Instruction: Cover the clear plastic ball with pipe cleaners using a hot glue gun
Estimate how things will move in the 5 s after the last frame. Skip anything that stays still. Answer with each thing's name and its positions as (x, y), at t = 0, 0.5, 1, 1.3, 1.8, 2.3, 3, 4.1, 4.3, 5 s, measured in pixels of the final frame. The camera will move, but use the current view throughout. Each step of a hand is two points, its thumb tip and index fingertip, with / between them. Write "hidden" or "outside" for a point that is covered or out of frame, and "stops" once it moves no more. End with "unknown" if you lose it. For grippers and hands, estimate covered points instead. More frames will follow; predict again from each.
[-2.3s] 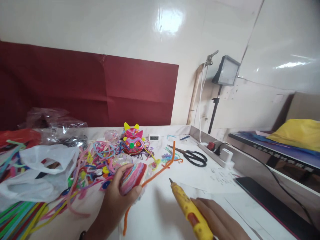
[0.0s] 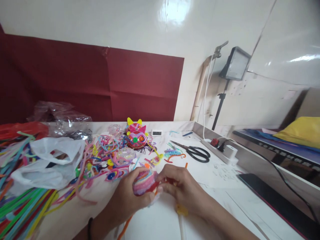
plastic ball wrapped in pipe cleaners: (146, 183) (143, 182) (144, 183) (145, 183) (148, 190) (155, 194) (157, 195) (161, 194) (160, 192) (159, 191)
orange pipe cleaner: (157, 191) (139, 201) (138, 202) (140, 203) (142, 205) (158, 182) (161, 176) (161, 171) stops
left hand: (149, 192)/(149, 172) (149, 187)/(149, 174) (150, 185)/(150, 176) (152, 186)/(152, 179) unknown
right hand: (154, 187)/(157, 187) (154, 193)/(147, 189) (156, 195)/(150, 191) (161, 196)/(152, 186) (165, 200)/(156, 190) (169, 186)/(162, 181) (174, 179)/(167, 177) (171, 173)/(169, 173) (171, 172)/(170, 172) (167, 172)/(166, 171)

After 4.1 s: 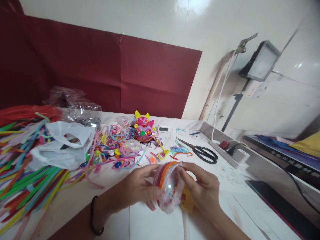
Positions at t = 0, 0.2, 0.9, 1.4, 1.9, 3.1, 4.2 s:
plastic ball wrapped in pipe cleaners: (169, 187) (169, 185) (167, 184) (163, 187) (158, 184) (160, 181) (159, 181)
orange pipe cleaner: (170, 165) (171, 164) (169, 163) (167, 166) (167, 173) (166, 183) (221, 192)
left hand: (166, 193)/(169, 171) (166, 192)/(169, 168) (165, 180)/(168, 163) (165, 184)/(168, 164) (166, 181)/(164, 167) (164, 192)/(166, 172) (164, 196)/(168, 177)
right hand: (180, 168)/(178, 168) (180, 168)/(179, 167) (176, 167)/(174, 166) (174, 168)/(170, 163) (170, 187)/(160, 180) (181, 185)/(165, 184) (174, 193)/(165, 190)

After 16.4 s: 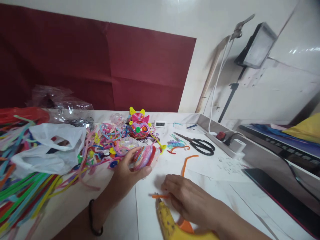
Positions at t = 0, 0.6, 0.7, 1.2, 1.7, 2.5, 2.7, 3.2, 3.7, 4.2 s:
plastic ball wrapped in pipe cleaners: (146, 159) (146, 161) (147, 161) (150, 165) (151, 167) (151, 169) (152, 170) (152, 172) (155, 176) (158, 180)
orange pipe cleaner: (182, 173) (183, 172) (182, 171) (183, 174) (183, 175) (180, 174) (179, 175) (176, 174) (179, 174) (178, 179)
left hand: (150, 165)/(142, 149) (152, 169)/(144, 151) (152, 169)/(144, 152) (153, 176)/(146, 154) (153, 178)/(147, 155) (151, 178)/(149, 156) (151, 178)/(149, 156) (150, 180)/(151, 157) (149, 185)/(155, 159) (150, 190)/(157, 163)
right hand: (168, 197)/(165, 200) (174, 175)/(171, 179) (175, 174)/(171, 178) (175, 176)/(171, 181) (174, 174)/(169, 179) (170, 175)/(168, 181) (170, 177)/(167, 183) (172, 173)/(169, 176) (169, 175)/(173, 178) (171, 183)/(177, 176)

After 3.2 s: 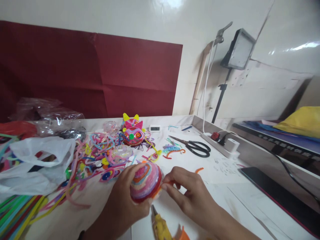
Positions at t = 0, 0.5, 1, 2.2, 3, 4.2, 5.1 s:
plastic ball wrapped in pipe cleaners: (146, 183) (149, 187) (152, 192) (156, 202) (156, 204) (157, 197) (156, 196)
orange pipe cleaner: (170, 183) (174, 182) (173, 189) (174, 198) (173, 211) (169, 205) (168, 204)
left hand: (145, 192)/(144, 166) (144, 197)/(148, 168) (145, 202)/(151, 173) (149, 222)/(156, 183) (156, 227)/(159, 182) (151, 218)/(156, 179) (146, 215)/(156, 178)
right hand: (165, 183)/(163, 187) (163, 185)/(168, 188) (165, 195)/(172, 185) (174, 211)/(174, 185) (177, 213)/(165, 187) (175, 199)/(168, 180) (173, 196)/(168, 178)

